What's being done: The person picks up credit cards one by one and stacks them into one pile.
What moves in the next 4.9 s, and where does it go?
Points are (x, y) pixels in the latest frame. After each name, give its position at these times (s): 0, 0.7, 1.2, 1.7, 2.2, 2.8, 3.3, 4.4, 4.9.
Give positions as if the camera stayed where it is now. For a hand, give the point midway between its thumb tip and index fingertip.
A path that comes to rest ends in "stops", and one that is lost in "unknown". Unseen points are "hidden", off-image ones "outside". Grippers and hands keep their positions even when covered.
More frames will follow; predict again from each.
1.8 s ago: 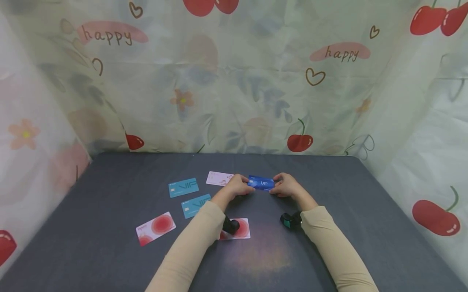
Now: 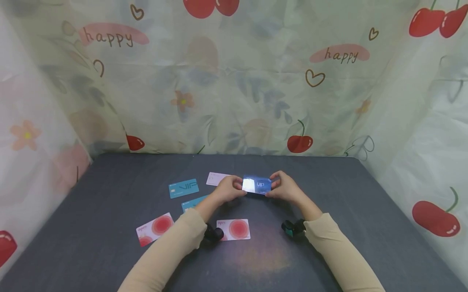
dark blue VIP card: (257, 185) (253, 188) (251, 189) (248, 192) (244, 195) (241, 196) (239, 198) (236, 205) (235, 209)
left hand: (245, 186) (241, 185) (238, 186) (235, 188) (232, 192) (228, 194) (226, 196) (222, 203) (221, 207)
right hand: (267, 185) (264, 187) (261, 188) (259, 190) (256, 192) (253, 195) (251, 196) (248, 202) (247, 206)

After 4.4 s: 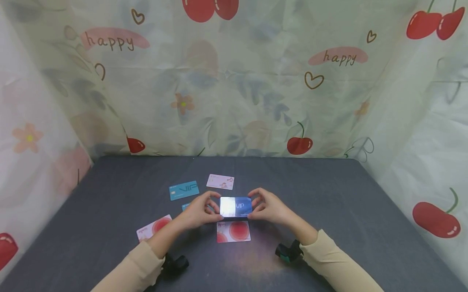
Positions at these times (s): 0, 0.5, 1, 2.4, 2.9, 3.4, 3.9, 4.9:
dark blue VIP card: (236, 207) (235, 211) (234, 214) (233, 225) (233, 227) stops
left hand: (222, 204) (221, 209) (220, 213) (220, 222) (220, 225) (220, 226) stops
right hand: (248, 204) (247, 208) (246, 211) (245, 220) (245, 223) (245, 224) stops

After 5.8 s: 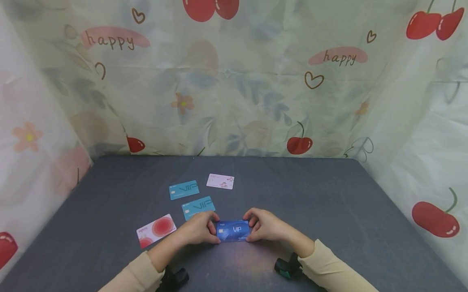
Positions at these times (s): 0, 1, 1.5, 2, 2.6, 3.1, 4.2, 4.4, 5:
left hand: (221, 228) (221, 228) (219, 225) (217, 216) (210, 194) (209, 182) stops
right hand: (245, 226) (245, 226) (246, 225) (244, 214) (241, 196) (237, 186) (232, 182) stops

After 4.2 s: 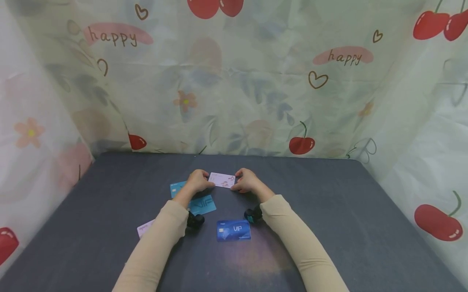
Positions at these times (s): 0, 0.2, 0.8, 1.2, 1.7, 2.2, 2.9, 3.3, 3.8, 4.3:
pale pink floral card: (222, 180) (222, 180) (222, 180) (222, 180) (223, 176) (225, 177) (226, 179) (227, 181) (228, 184) (229, 189)
right hand: (234, 181) (233, 181) (233, 181) (234, 181) (236, 177) (237, 177) (239, 180) (239, 181) (241, 183) (242, 187)

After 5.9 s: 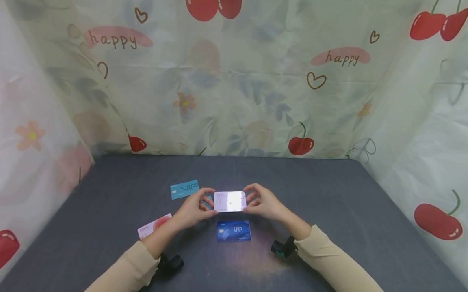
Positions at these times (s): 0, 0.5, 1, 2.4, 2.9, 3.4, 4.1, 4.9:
pale pink floral card: (230, 201) (230, 206) (232, 210) (233, 219) (233, 221) (234, 225) (234, 227) (234, 229)
left hand: (217, 199) (218, 203) (219, 208) (220, 218) (220, 220) (221, 223) (221, 226) (222, 229)
right hand: (243, 199) (245, 202) (245, 207) (246, 215) (247, 218) (246, 221) (247, 223) (247, 225)

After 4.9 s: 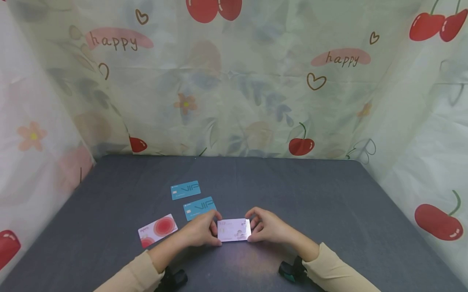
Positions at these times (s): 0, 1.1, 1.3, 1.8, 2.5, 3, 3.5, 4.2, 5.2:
left hand: (222, 229) (223, 229) (223, 230) (223, 229) (223, 229) (223, 229) (224, 228) (219, 223) (200, 209)
right hand: (247, 226) (247, 228) (247, 228) (246, 228) (246, 228) (247, 228) (246, 228) (247, 225) (233, 203)

